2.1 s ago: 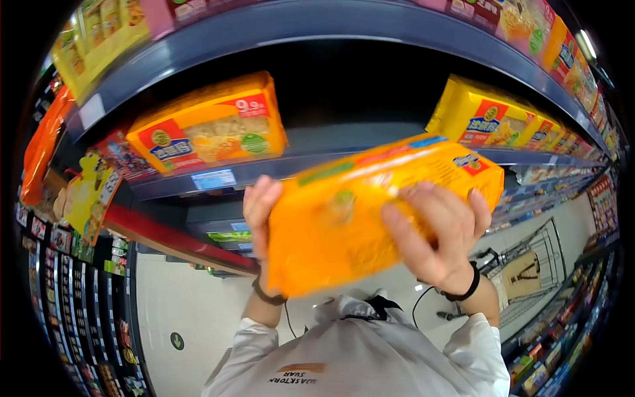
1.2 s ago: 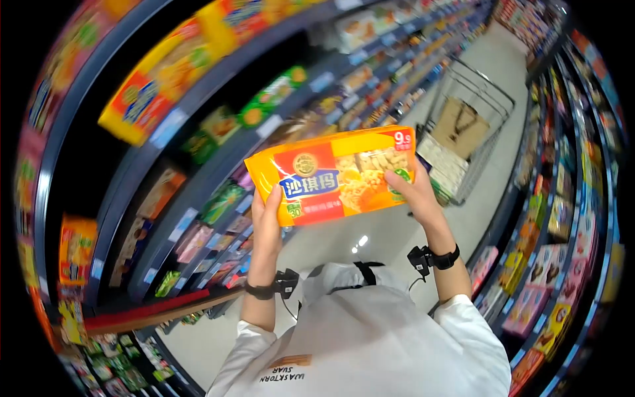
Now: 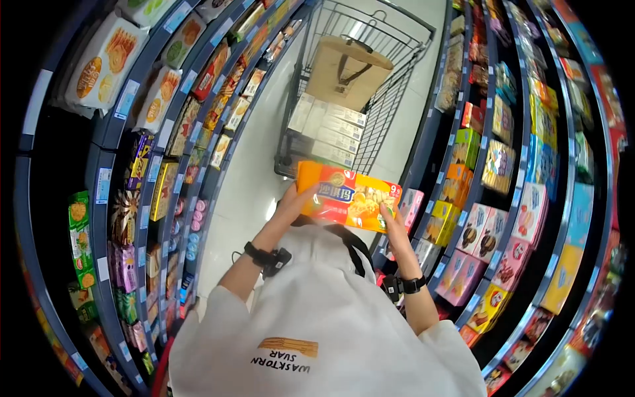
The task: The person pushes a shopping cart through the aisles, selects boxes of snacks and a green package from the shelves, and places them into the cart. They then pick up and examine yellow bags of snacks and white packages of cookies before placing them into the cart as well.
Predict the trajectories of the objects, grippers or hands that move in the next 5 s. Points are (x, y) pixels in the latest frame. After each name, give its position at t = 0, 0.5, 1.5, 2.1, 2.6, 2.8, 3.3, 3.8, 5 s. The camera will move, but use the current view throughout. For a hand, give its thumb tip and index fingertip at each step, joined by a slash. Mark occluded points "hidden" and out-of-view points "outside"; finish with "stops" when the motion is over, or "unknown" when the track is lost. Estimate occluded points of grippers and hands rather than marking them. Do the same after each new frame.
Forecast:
orange sachima snack pack: (347, 197) (338, 162) (345, 153) (353, 137) (354, 130) stops
left hand: (316, 185)/(316, 179) (322, 146)/(323, 146) (355, 149)/(356, 151) (331, 174)/(329, 166) (272, 301)/(266, 292) (251, 338)/(244, 331) (177, 388)/(169, 382) outside/(103, 394) unknown
right hand: (383, 206)/(382, 198) (372, 133)/(369, 132) (361, 121)/(360, 118) (365, 146)/(357, 143) (287, 286)/(274, 282) (253, 343)/(241, 338) (136, 383)/(126, 371) unknown

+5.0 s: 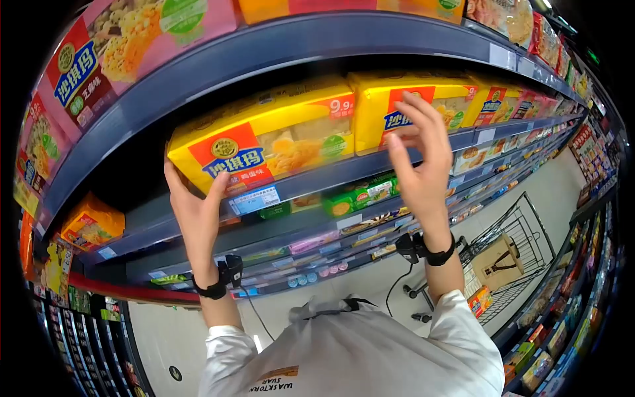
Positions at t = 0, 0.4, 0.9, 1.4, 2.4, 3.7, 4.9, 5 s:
yellow sachima snack pack: (417, 107) (417, 107) (417, 107) (414, 109) (430, 120) (440, 269) (479, 351) (480, 344)
left hand: (224, 172)/(179, 148) (239, 197)/(204, 182) (397, 162)/(392, 129) (400, 138)/(395, 93) (419, 148)/(420, 120) (437, 275)/(410, 241) (477, 351)/(471, 346) (476, 345)/(469, 341)
right hand: (396, 136)/(400, 107) (451, 145)/(457, 125) (483, 129)/(487, 107) (465, 111)/(470, 86) (477, 140)/(487, 124) (475, 265)/(469, 251) (504, 346)/(500, 340) (505, 338)/(501, 331)

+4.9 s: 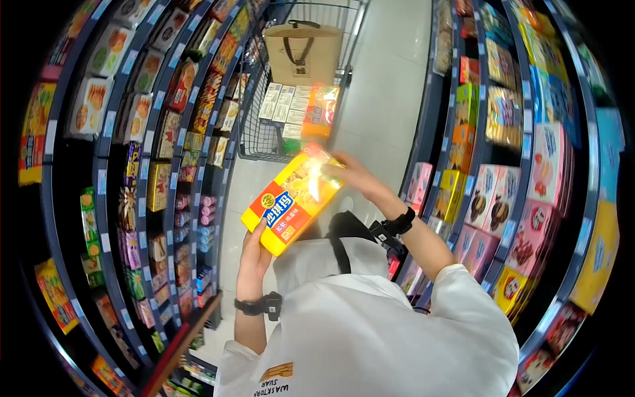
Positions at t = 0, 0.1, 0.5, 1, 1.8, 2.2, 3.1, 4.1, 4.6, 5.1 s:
yellow sachima snack pack: (294, 200) (291, 190) (280, 128) (282, 109) (293, 107) stops
yellow sachima snack pack: (36, 132) (36, 132) (36, 132) (36, 132) (36, 132) (36, 132) (36, 132) (36, 132) (41, 139) (46, 165)
left hand: (264, 219)/(266, 210) (262, 210)/(265, 203) (255, 148)/(258, 146) (278, 122)/(278, 126) (297, 122)/(290, 126) (301, 132)/(300, 132) (204, 268)/(199, 258) (36, 190)/(25, 199) (36, 181)/(27, 196) (35, 211)/(28, 233)
right hand: (324, 167)/(326, 155) (314, 154)/(316, 142) (285, 100)/(290, 95) (281, 86)/(280, 84) (296, 89)/(293, 83) (301, 122)/(298, 120) (193, 253)/(185, 248) unknown

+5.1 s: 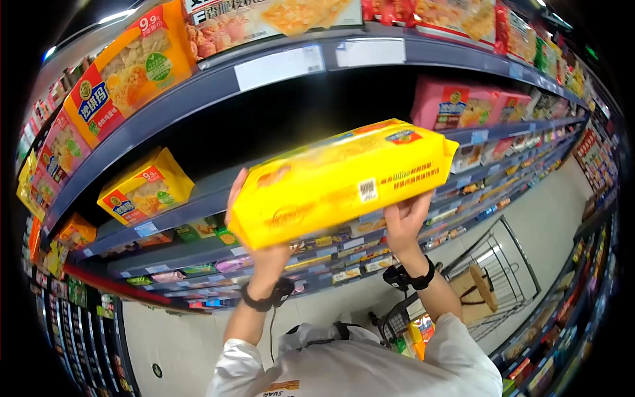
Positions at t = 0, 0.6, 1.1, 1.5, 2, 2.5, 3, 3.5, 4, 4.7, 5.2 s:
yellow sachima snack pack: (342, 182) (334, 351) outside outside (443, 378) (447, 352) (447, 334) (482, 304) stops
wire shopping cart: (466, 293) (466, 293) (466, 293) (466, 293) (466, 293) (466, 293) (466, 293) (466, 293) (466, 293) (470, 295) (481, 282)
left hand: (295, 205)/(244, 181) (308, 340)/(306, 330) (378, 390)/(378, 384) (424, 394)/(422, 392) (426, 378)/(423, 377) (433, 358)/(427, 352) (429, 346)/(420, 346) (437, 361)/(430, 360) (416, 375)/(414, 376) (433, 363)/(429, 362) (436, 361)/(440, 348)
right hand: (386, 199)/(416, 167) (369, 348)/(375, 337) outside/(435, 388) (464, 391)/(461, 386) (466, 366)/(462, 364) (464, 336)/(464, 331) (454, 330)/(450, 325) (458, 342)/(459, 339) (463, 350)/(464, 346) (474, 337)/(473, 334) (478, 325)/(479, 322)

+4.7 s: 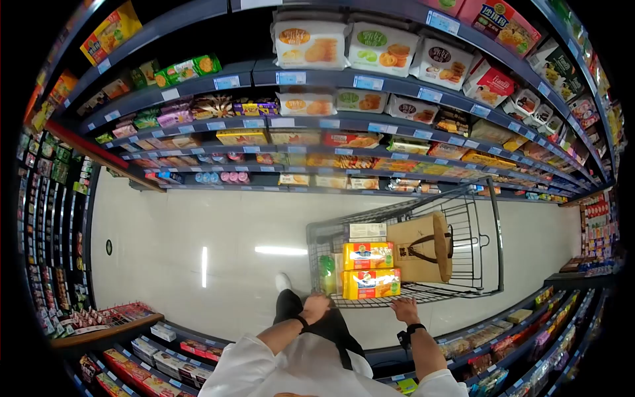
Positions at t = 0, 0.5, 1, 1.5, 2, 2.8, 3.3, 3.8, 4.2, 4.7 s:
white cookie pack with orange label: (310, 45) (310, 45) (310, 45) (310, 45) (310, 45) (310, 45) (310, 45) (305, 46) (285, 64) (326, 175)
wire shopping cart: (405, 251) (424, 243) (433, 237) (445, 239) (446, 238) (441, 233) stops
left hand: (328, 308)/(324, 305) (331, 308)/(341, 293) (337, 305)/(340, 296) (322, 293)/(320, 283) (314, 282)/(314, 274) (269, 206)/(275, 197) (259, 88)/(258, 73) (285, 59)/(275, 46) (255, 71)/(247, 59) (288, 167)/(298, 145)
right hand: (390, 306)/(392, 301) (402, 295)/(405, 291) (407, 289)/(410, 286) (415, 288)/(423, 279) (397, 293)/(404, 281) (334, 192)/(335, 179) (342, 68)/(351, 57) (321, 56)/(340, 42) (300, 71)/(319, 58) (342, 205)/(362, 197)

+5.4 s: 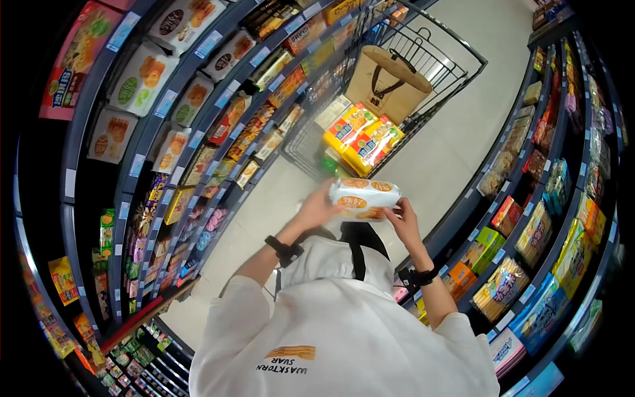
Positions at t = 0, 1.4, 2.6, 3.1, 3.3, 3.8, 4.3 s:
white cookie pack with orange label: (364, 198) (331, 166) (344, 102) stops
left hand: (341, 207)/(333, 181) (318, 163)/(323, 154) (338, 114)/(342, 103) (326, 136)/(329, 133) (318, 152)/(321, 148) (295, 203)/(296, 197) (168, 155)/(156, 146)
right hand: (384, 210)/(392, 202) (335, 183)/(351, 173) (331, 120)/(341, 119) (339, 150)/(349, 145) (357, 156)/(363, 150) (315, 163)/(311, 153) (190, 102)/(186, 88)

